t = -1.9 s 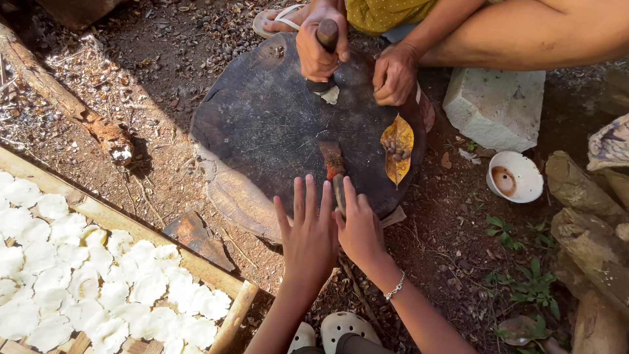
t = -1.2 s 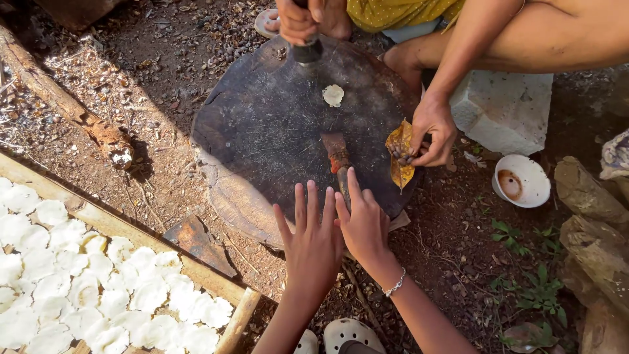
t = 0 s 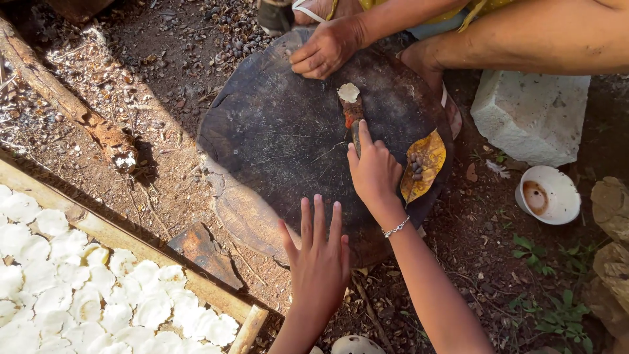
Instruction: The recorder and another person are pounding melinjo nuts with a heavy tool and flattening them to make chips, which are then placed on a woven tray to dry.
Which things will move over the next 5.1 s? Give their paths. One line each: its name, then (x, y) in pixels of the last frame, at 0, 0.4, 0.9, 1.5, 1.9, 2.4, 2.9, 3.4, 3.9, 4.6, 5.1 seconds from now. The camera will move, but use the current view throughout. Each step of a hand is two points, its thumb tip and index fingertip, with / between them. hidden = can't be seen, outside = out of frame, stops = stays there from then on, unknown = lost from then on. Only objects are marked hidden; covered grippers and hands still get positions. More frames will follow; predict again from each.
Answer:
wooden-handled scraper with orange binding: (354, 123) (351, 180) (355, 124) (346, 211) (372, 244) (402, 205) (375, 169) stops
round pale melinjo chip: (348, 92) (348, 92) (348, 97) (330, 182) (352, 221) (344, 204) (344, 204) (346, 205) (347, 218) (235, 273) outside
left hand: (343, 238)/(335, 204) (338, 238)/(329, 204) (335, 240)/(325, 208) (329, 248)/(318, 215) (329, 251)/(317, 219) (335, 253)/(323, 220) (340, 252)/(326, 221) (331, 240)/(329, 212) (343, 223)/(342, 213) (231, 283)/(231, 269) outside
right hand: (351, 146)/(364, 121) (357, 213)/(368, 183) (357, 146)/(366, 122) (354, 251)/(361, 219) (387, 283)/(393, 249) (414, 255)/(425, 220) (360, 221)/(363, 200) (343, 218)/(348, 205) (358, 216)/(352, 221) (246, 257)/(243, 254) outside

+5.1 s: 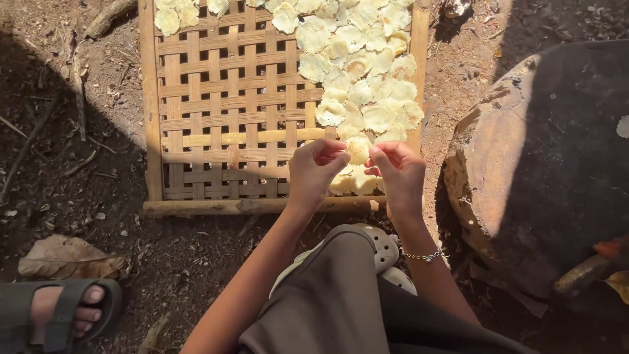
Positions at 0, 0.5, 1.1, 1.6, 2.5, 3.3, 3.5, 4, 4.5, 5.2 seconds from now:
round pale melinjo chip: (359, 151) (317, 125) hidden hidden hidden hidden hidden hidden hidden hidden
left hand: (347, 154)/(344, 147) (308, 127)/(307, 123) (364, 137)/(361, 78) (567, 185)/(621, 120) outside outside outside outside outside (627, 299)/outside
right hand: (373, 148)/(371, 150) (330, 124)/(329, 124) (381, 128)/(422, 81) (606, 186)/outside outside outside outside outside outside (609, 302)/outside

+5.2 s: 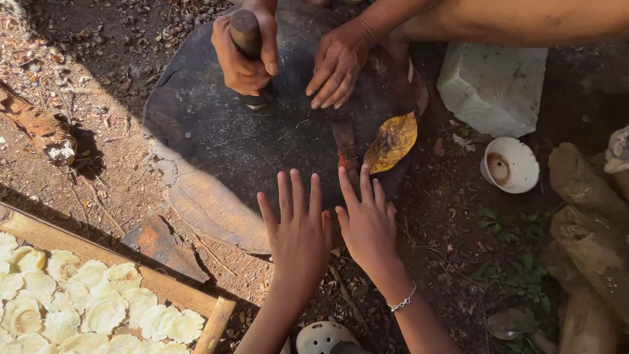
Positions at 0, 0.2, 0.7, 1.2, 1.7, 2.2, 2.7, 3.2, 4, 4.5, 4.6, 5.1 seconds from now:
wooden-handled scraper with orange binding: (347, 165) (346, 169) (297, 171) (260, 157) (261, 141) (267, 148) (264, 138) (264, 132) (275, 149) (292, 210) (299, 217) (332, 169)
round pale melinjo chip: (247, 94) (247, 94) (247, 94) (247, 94) (247, 94) (247, 94) (247, 94) (247, 96) (254, 115) (254, 184) (254, 200) (255, 210)
left hand: (326, 212)/(313, 176) (320, 213)/(305, 177) (294, 234)/(285, 186) (251, 218)/(241, 170) (252, 207)/(240, 163) (251, 207)/(241, 162) (248, 208)/(239, 163) (245, 213)/(234, 164) (245, 205)/(227, 170) (255, 229)/(235, 197) (260, 236)/(242, 201) (269, 233)/(260, 207)
right hand: (337, 208)/(343, 167) (343, 210)/(343, 168) (294, 215)/(303, 176) (252, 185)/(259, 156) (253, 167)/(257, 141) (257, 169)/(260, 144) (252, 161)/(255, 133) (250, 154)/(255, 131) (268, 181)/(267, 150) (319, 248)/(303, 231) (331, 258)/(308, 243) (310, 212)/(322, 187)

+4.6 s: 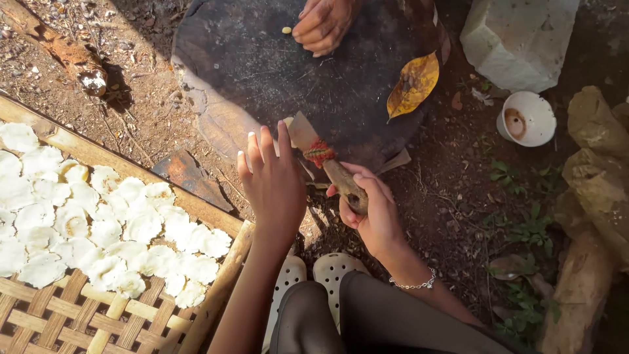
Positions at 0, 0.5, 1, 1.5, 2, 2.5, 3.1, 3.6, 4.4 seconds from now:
wooden-handled scraper with orange binding: (321, 157) (354, 115) (348, 117) stops
round pale melinjo chip: (288, 125) (288, 135) (283, 132) (298, 154) (294, 181) (263, 200) (190, 258) (119, 317) (93, 307)
left hand: (292, 161)/(277, 124) (299, 159)/(293, 132) (287, 163)/(277, 143) (316, 200)/(309, 215) (291, 204)/(291, 195) (254, 210)/(253, 203) (176, 271)/(182, 262) (113, 329)/(113, 326) (114, 326)/(48, 333)
right hand: (359, 178)/(337, 166) (338, 140)/(352, 116) (286, 136)/(286, 113) (294, 158)/(299, 149) (300, 185)/(296, 182) (275, 193)/(271, 189) (205, 244)/(202, 240) (128, 305)/(128, 303) (101, 307)/(66, 281)

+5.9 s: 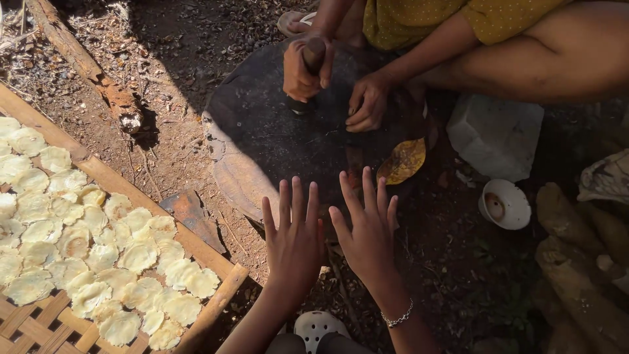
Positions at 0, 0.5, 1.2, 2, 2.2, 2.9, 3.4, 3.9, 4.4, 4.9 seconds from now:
wooden-handled scraper with orange binding: (356, 181) (356, 181) (356, 181) (342, 192) (337, 180) (321, 162) (319, 151) (315, 141) (313, 138) (309, 144)
left hand: (319, 221)/(310, 185) (320, 225)/(313, 192) (314, 229)/(307, 195) (308, 228)/(298, 191) (307, 226)/(298, 191) (307, 221)/(297, 188) (305, 217)/(296, 186) (302, 209)/(294, 177) (298, 199)/(288, 170) (297, 199)/(287, 168)
right hand: (331, 210)/(344, 174) (325, 213)/(336, 180) (329, 218)/(341, 185) (340, 219)/(353, 190) (334, 211)/(345, 186) (321, 182)/(324, 160) (318, 169)/(320, 147) (313, 161)/(315, 139) (311, 157)/(311, 133) (310, 168)/(309, 142)

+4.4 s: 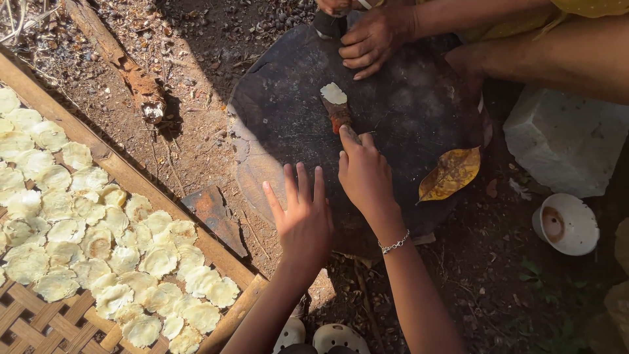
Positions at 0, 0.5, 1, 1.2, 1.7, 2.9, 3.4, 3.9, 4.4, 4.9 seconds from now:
wooden-handled scraper with orange binding: (341, 125) (337, 131) (352, 207) (370, 203) (388, 160) stops
oval pale melinjo chip: (333, 93) (329, 98) (339, 170) (348, 188) (348, 188) (308, 210) (240, 258) outside outside outside
left hand: (324, 201)/(315, 167) (323, 200)/(314, 165) (324, 215)/(310, 184) (337, 222)/(327, 188) (352, 203)/(339, 176) (323, 228)/(307, 201) (233, 272)/(219, 240) outside/(110, 348) outside outside/(120, 346)
right hand: (341, 152)/(343, 124) (340, 166)/(340, 136) (376, 249)/(370, 222) (400, 247)/(384, 224) (382, 205)/(395, 182) (324, 221)/(318, 211) (242, 248)/(238, 229) (150, 345)/(152, 338) outside/(124, 350) (167, 347)/(160, 343)

